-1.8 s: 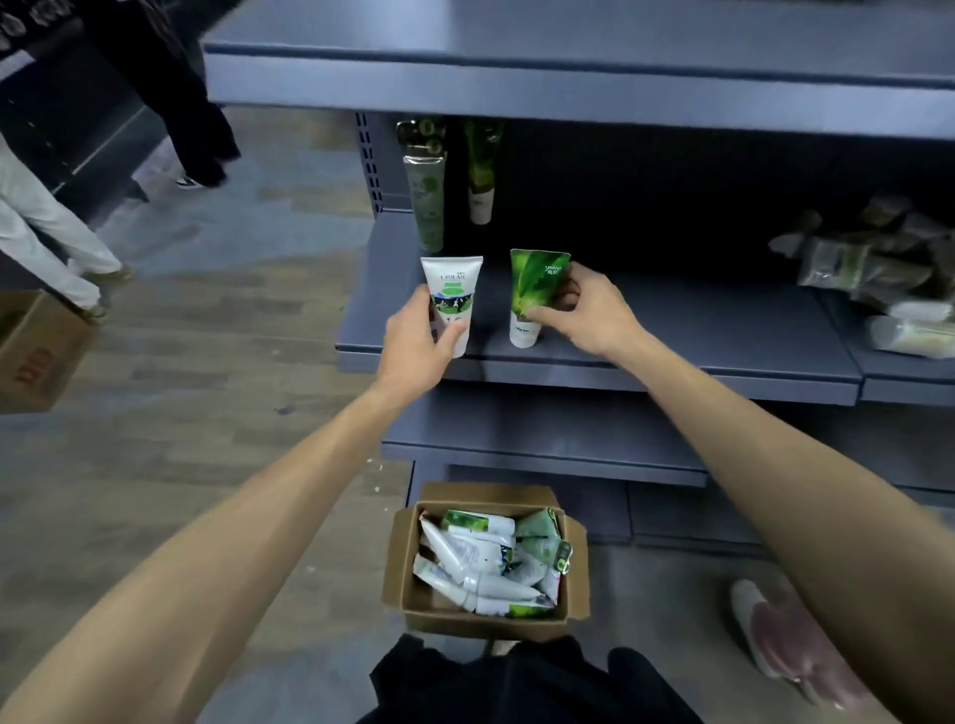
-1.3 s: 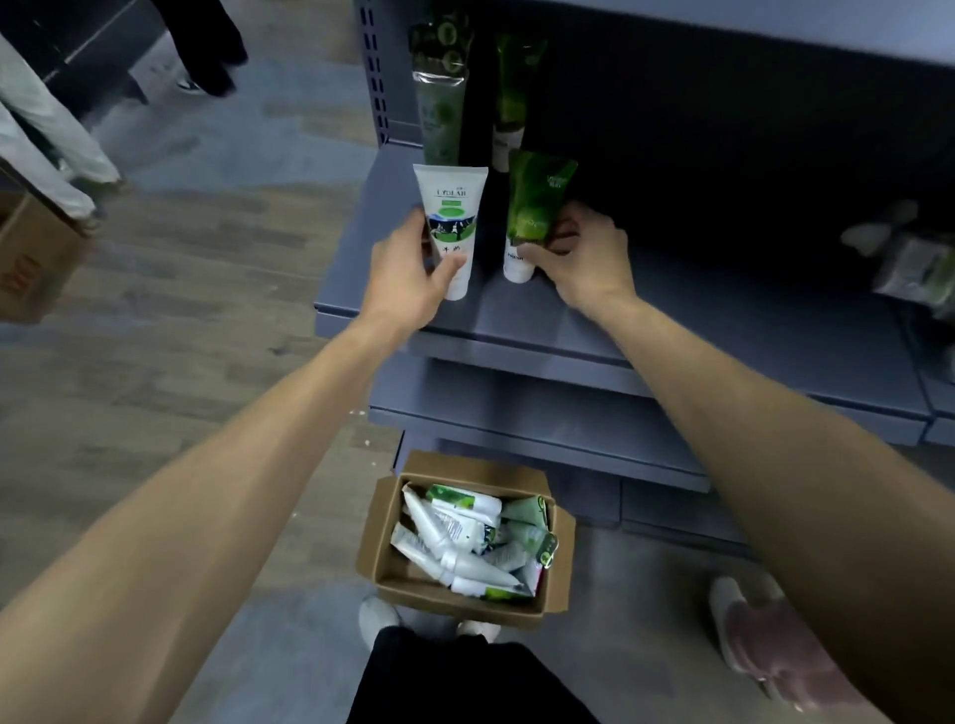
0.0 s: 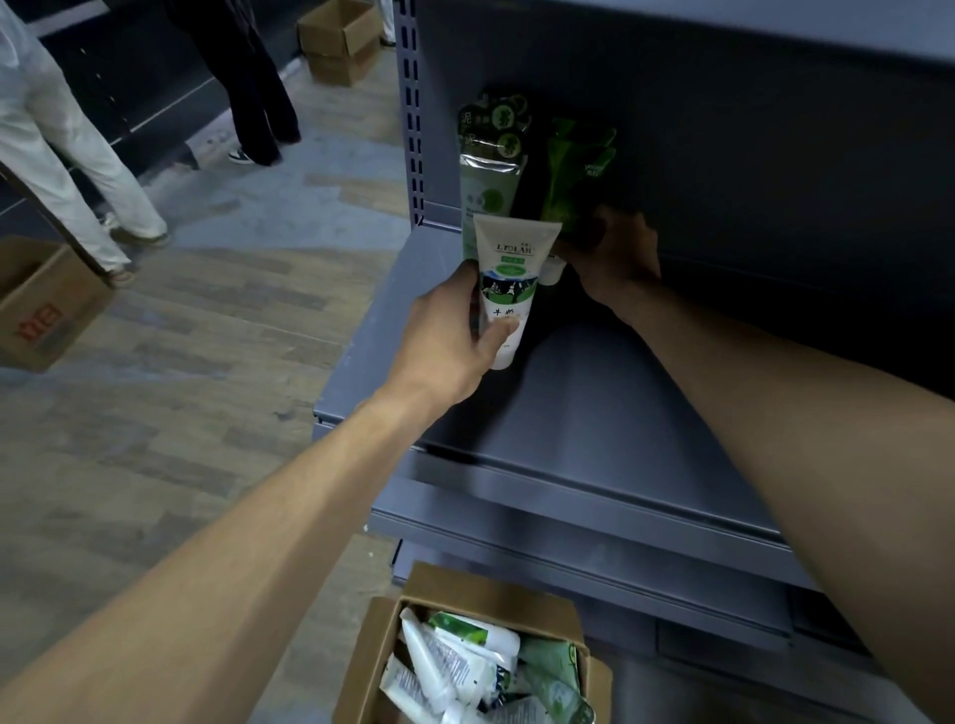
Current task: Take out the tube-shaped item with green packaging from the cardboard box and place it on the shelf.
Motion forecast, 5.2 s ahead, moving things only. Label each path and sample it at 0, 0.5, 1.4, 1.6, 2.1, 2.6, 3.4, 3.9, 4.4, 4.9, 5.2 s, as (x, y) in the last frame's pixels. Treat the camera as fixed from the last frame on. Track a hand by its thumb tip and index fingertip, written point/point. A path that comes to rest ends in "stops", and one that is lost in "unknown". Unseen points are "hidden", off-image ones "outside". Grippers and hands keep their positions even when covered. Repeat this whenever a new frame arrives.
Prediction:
white tube with green pasture label: (509, 284) (514, 283) (662, 298) (664, 300) (645, 242) (638, 206) (641, 193) (637, 229) (637, 229) (637, 229) hidden
left hand: (512, 316)/(497, 277) (513, 313)/(499, 278) (645, 337)/(625, 295) (594, 352)/(577, 309) (547, 356)/(545, 343) (560, 357)/(551, 336) (566, 356)/(550, 332) (571, 357)/(550, 337) (563, 388)/(548, 356) (460, 669)/(478, 630) outside/(456, 696)
right hand: (552, 236)/(574, 223) (577, 309)/(602, 275) (650, 385)/(668, 346) (612, 356)/(641, 330) (610, 297)/(634, 282) (607, 260)/(630, 247) (609, 249)/(648, 229) (627, 292)/(663, 264) (658, 388)/(673, 345) (555, 634)/(575, 581) (518, 699)/(538, 647)

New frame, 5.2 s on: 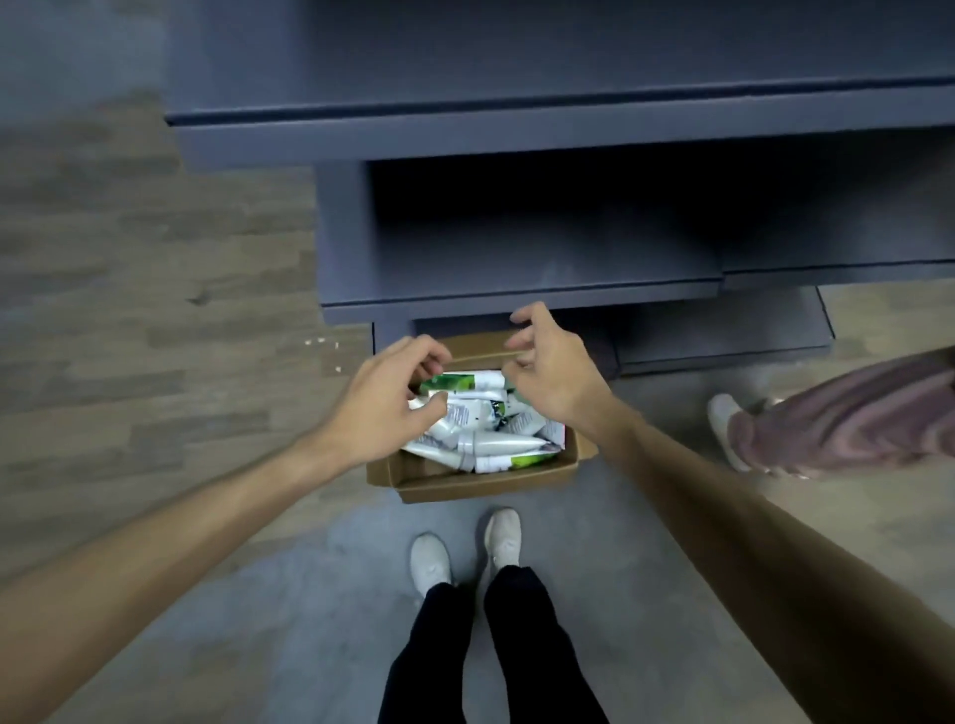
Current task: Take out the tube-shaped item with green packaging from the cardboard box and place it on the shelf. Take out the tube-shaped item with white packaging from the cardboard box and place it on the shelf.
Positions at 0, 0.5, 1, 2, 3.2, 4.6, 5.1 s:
white facial cleanser tube with pink and blue label: (503, 443) (503, 443) (512, 443) (484, 405) (393, 407) (421, 130) outside
white facial cleanser tube with pink and blue label: (427, 400) (427, 400) (427, 400) (427, 400) (429, 411) (575, 38) outside
left hand: (441, 399)/(449, 368) (459, 434)/(461, 411) (498, 450)/(502, 429) (472, 435)/(463, 412) (405, 434)/(389, 408) (443, 199)/(404, 141) outside
right hand: (506, 361)/(511, 321) (532, 440)/(531, 410) (540, 452)/(533, 431) (536, 454)/(534, 440) (432, 425)/(442, 404) (555, 159)/(565, 93) outside

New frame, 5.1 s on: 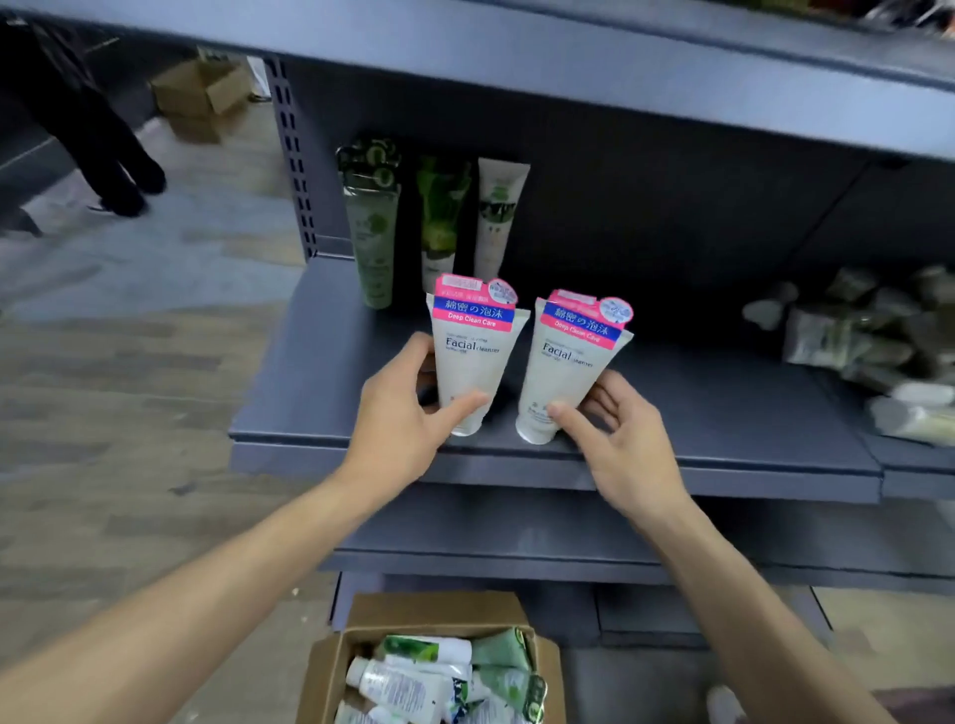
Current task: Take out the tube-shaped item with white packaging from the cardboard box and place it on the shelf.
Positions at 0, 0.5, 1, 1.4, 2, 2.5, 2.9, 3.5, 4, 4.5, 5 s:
white facial cleanser tube with pink and blue label: (472, 351) (529, 277) (552, 248) (562, 231) (565, 226) (558, 239) (565, 237) (546, 272) stops
white facial cleanser tube with pink and blue label: (569, 363) (583, 304) (606, 264) (611, 249) (612, 246) (613, 246) (612, 249) (611, 249) (608, 250) (608, 250) (588, 258)
left hand: (484, 397)/(460, 359) (524, 319)/(505, 291) (554, 270)/(534, 249) (560, 254)/(539, 241) (560, 253)/(534, 240) (557, 262)/(535, 240) (556, 264)/(534, 243) (515, 279)/(482, 236) (510, 277)/(479, 244) (524, 276)/(497, 248) (529, 279)/(511, 262)
right hand: (552, 408)/(561, 371) (566, 335)/(576, 315) (591, 290)/(602, 284) (598, 275)/(610, 269) (600, 272)/(611, 262) (599, 271)/(609, 268) (600, 275)/(605, 269) (602, 275)/(605, 263) (601, 276)/(607, 263) (599, 277)/(606, 264) (562, 301)/(587, 279)

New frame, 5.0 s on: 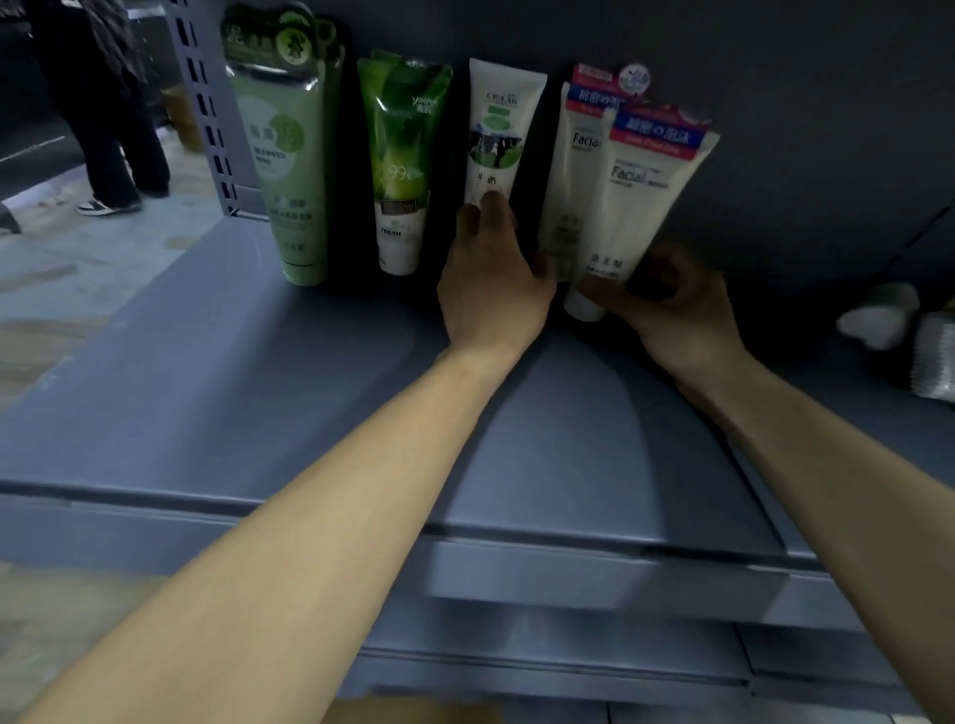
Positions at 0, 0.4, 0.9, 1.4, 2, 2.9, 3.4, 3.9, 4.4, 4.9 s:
white facial cleanser tube with pink and blue label: (634, 203) (611, 191) (604, 190) (599, 195) (607, 174) stops
left hand: (535, 246)/(509, 219) (535, 245)/(502, 217) (540, 245)/(507, 221) (526, 290)/(501, 264) (524, 401)/(520, 390) outside outside outside outside outside
right hand: (586, 281)/(622, 254) (567, 269)/(593, 259) (563, 277)/(602, 241) (557, 296)/(624, 257) (596, 383)/(639, 365) outside outside outside outside outside

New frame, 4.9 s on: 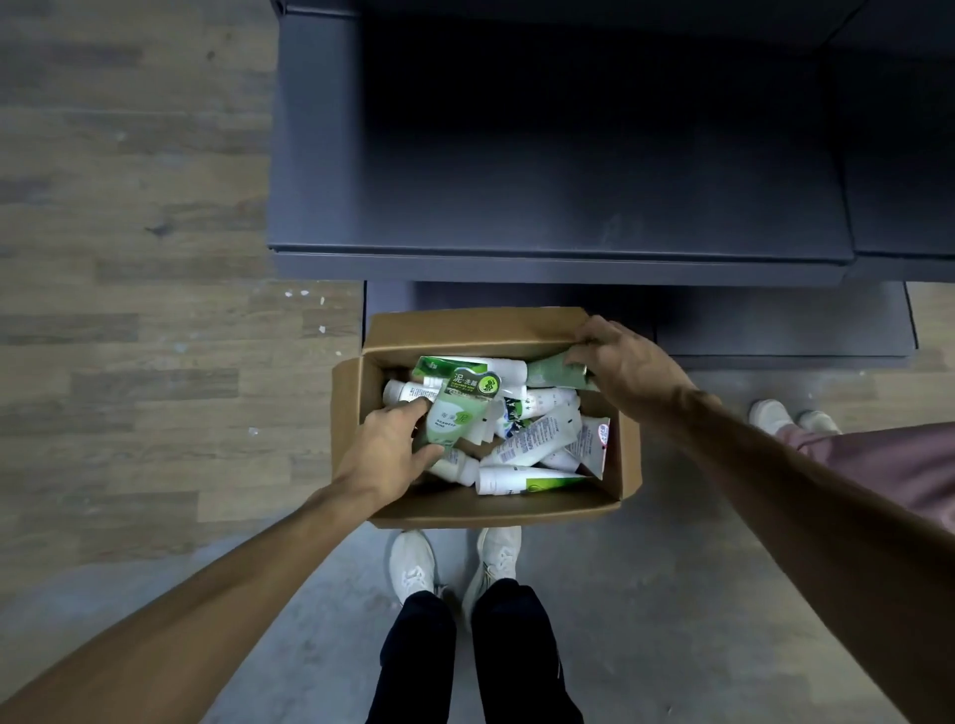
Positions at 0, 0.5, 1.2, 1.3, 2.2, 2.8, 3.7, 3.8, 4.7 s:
light green tube with dark top tag: (457, 409) (427, 432) (430, 348) (460, 255) hidden hidden hidden hidden hidden
light green tube with dark top tag: (560, 372) (545, 370) (594, 310) (704, 210) hidden hidden hidden hidden hidden
left hand: (443, 448)/(432, 423) (417, 466)/(414, 429) (420, 404)/(417, 346) (435, 346)/(433, 252) unknown
right hand: (586, 370)/(565, 357) (543, 380)/(551, 357) (609, 321)/(624, 308) (736, 226)/(752, 197) unknown

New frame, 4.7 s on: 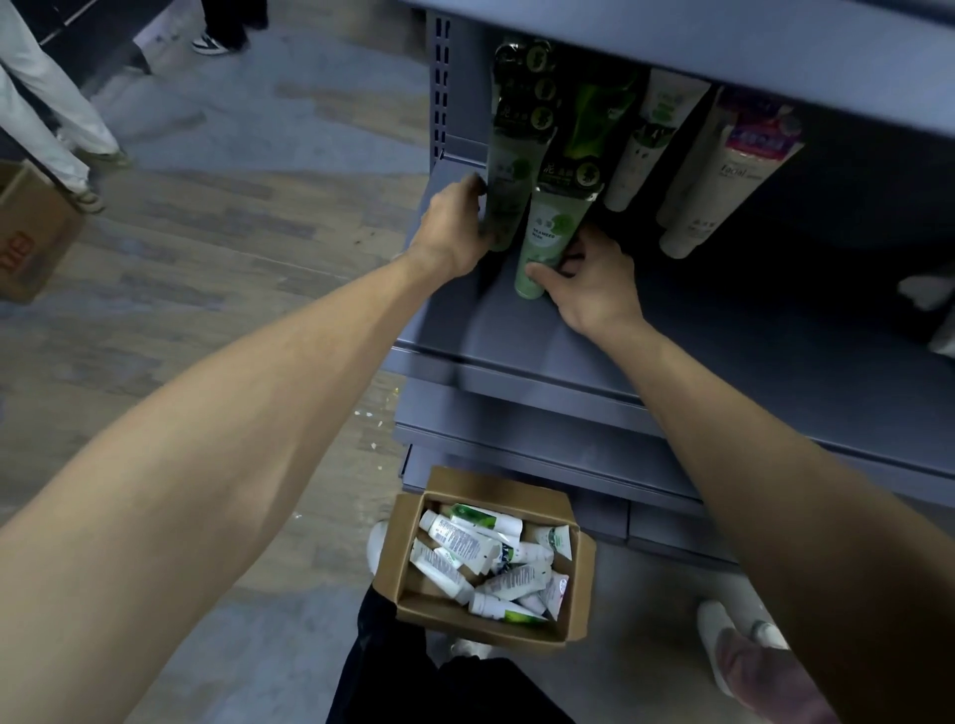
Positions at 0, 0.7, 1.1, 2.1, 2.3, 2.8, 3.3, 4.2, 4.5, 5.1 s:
light green tube with dark top tag: (515, 172) (526, 120) (526, 120) (526, 120) (526, 120) hidden hidden hidden hidden hidden
light green tube with dark top tag: (554, 227) (505, 208) (505, 201) (509, 207) (509, 207) (509, 207) hidden hidden hidden hidden
white facial cleanser tube with pink and blue label: (518, 581) (518, 581) (518, 581) (518, 581) (518, 581) (518, 581) (518, 581) (506, 565) (504, 556) (498, 556)
white facial cleanser tube with pink and blue label: (440, 572) (440, 572) (440, 572) (440, 572) (440, 572) (440, 572) (440, 572) (452, 578) (451, 576) (460, 569)
left hand: (488, 228)/(479, 199) (441, 240)/(439, 195) (429, 257)/(431, 212) (493, 364)/(504, 326) (505, 439)/(513, 416) (473, 574)/(487, 548) (445, 593)/(455, 575) (435, 574)/(453, 557) (429, 569)/(445, 547) (464, 568)/(454, 554)
right hand: (530, 265)/(552, 237) (485, 250)/(512, 208) (485, 239)/(510, 211) (552, 379)/(567, 362) (559, 457)/(569, 437) (553, 558)/(564, 543) (537, 613)/(544, 604) (515, 591)/(516, 569) (499, 566)/(511, 560) (494, 570)/(511, 558)

